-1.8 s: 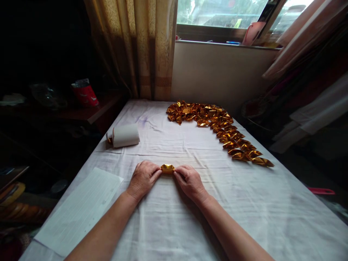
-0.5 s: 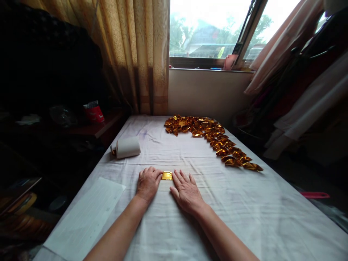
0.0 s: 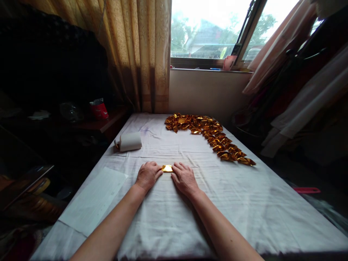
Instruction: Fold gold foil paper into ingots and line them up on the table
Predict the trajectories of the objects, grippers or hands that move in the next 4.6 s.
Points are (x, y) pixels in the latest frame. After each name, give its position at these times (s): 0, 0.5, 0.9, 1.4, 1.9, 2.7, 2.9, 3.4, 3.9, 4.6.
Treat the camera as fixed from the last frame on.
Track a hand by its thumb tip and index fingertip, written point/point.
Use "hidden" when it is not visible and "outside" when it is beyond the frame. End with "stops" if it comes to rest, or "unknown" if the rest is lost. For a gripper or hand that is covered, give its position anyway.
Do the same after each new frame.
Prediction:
gold foil ingot: (167, 168) (169, 169) (169, 168) (169, 167) (168, 166) (181, 153) (190, 146) (199, 133) stops
left hand: (162, 172)/(163, 170) (163, 168)/(164, 170) (161, 168)/(161, 169) (161, 165)/(160, 167) (161, 166)/(161, 169) (165, 157)/(163, 163) (159, 156)/(158, 163) stops
right hand: (173, 174)/(170, 167) (176, 168)/(172, 168) (176, 166)/(172, 166) (175, 166)/(171, 165) (175, 165)/(171, 165) (188, 152)/(186, 154) (196, 145)/(195, 145) (204, 132)/(204, 133) (191, 155)/(188, 154) (192, 162)/(190, 160)

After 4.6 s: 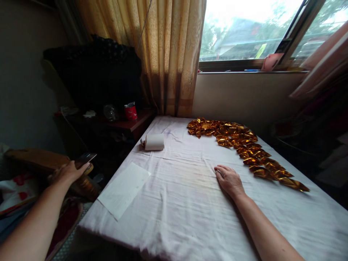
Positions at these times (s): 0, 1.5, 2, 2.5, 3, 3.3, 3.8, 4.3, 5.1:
smartphone: hidden (105, 153) (97, 151) (86, 157) (82, 160) (86, 158) stops
gold foil sheet with white back: hidden hidden hidden hidden hidden hidden (156, 141) (157, 142) (197, 173)
right hand: (217, 171)/(214, 169) (217, 171)/(213, 169) (217, 171)/(213, 168) (218, 172)/(214, 169) (218, 172)/(214, 169) (218, 172)/(214, 169) (218, 171)/(213, 168) (218, 171)/(213, 168) (211, 179)/(208, 165)

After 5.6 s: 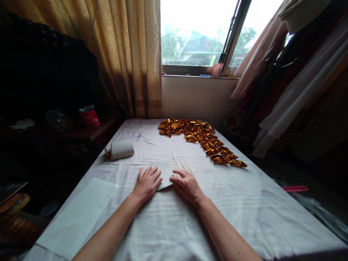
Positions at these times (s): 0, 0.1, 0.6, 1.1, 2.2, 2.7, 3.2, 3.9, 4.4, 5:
left hand: (160, 178)/(162, 172) (160, 178)/(161, 173) (159, 182)/(160, 178) (155, 177)/(157, 169) (154, 178)/(156, 171) (155, 175)/(156, 172) (152, 171)/(152, 169) (152, 172)/(152, 171) (152, 172)/(152, 171) (152, 174)/(153, 168)
right hand: (174, 182)/(169, 179) (173, 183)/(169, 181) (170, 175)/(169, 178) (169, 172)/(168, 171) (167, 173)/(166, 171) (169, 172)/(167, 172) stops

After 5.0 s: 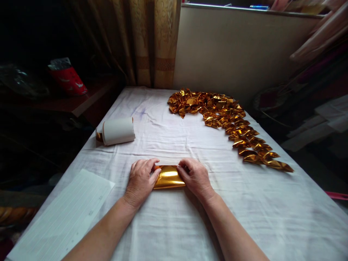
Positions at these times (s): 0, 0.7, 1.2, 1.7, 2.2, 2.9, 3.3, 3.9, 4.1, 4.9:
left hand: (157, 169)/(159, 162) (159, 171)/(160, 170) (161, 175)/(160, 171) (161, 175)/(160, 170) (161, 175)/(160, 170) (161, 175)/(160, 170) (161, 175)/(159, 170) (164, 176)/(160, 171) (170, 182)/(161, 170) (157, 187)/(160, 171)
right hand: (179, 166)/(180, 170) (179, 167)/(177, 169) (179, 165)/(174, 165) (167, 178)/(166, 182) (170, 183)/(172, 186) (188, 186)/(185, 187) (172, 167)/(168, 156) (178, 167)/(181, 155) stops

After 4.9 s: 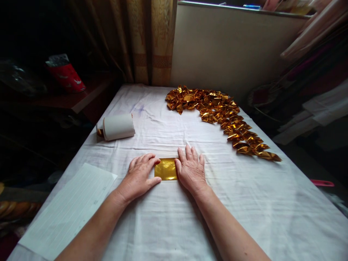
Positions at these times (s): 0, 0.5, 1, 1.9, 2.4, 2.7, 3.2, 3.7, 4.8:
gold foil sheet with white back: (166, 169) (166, 169) (163, 169) (167, 168) (167, 169) (166, 162) (165, 149) (167, 150) (169, 151)
left hand: (157, 178)/(159, 163) (153, 177)/(160, 162) (153, 177)/(160, 162) (176, 199)/(176, 174) (162, 200)/(168, 179) (161, 189)/(166, 172) (165, 156)/(166, 157) (169, 160)/(171, 148) (164, 156)/(165, 156)
right hand: (177, 160)/(179, 149) (177, 161)/(176, 147) (167, 174)/(167, 158) (176, 173)/(177, 158) (177, 174)/(177, 158) (182, 168)/(180, 154) (168, 154)/(167, 143) (170, 157)/(168, 146) (175, 155)/(171, 153)

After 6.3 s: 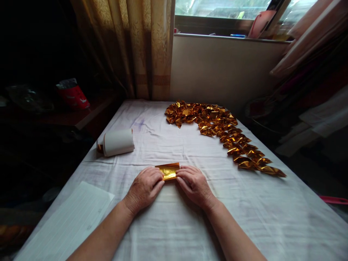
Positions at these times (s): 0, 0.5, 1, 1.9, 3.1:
left hand: (164, 181)/(164, 183) (159, 175)/(158, 179) stops
right hand: (177, 178)/(174, 178) (178, 173)/(179, 176) stops

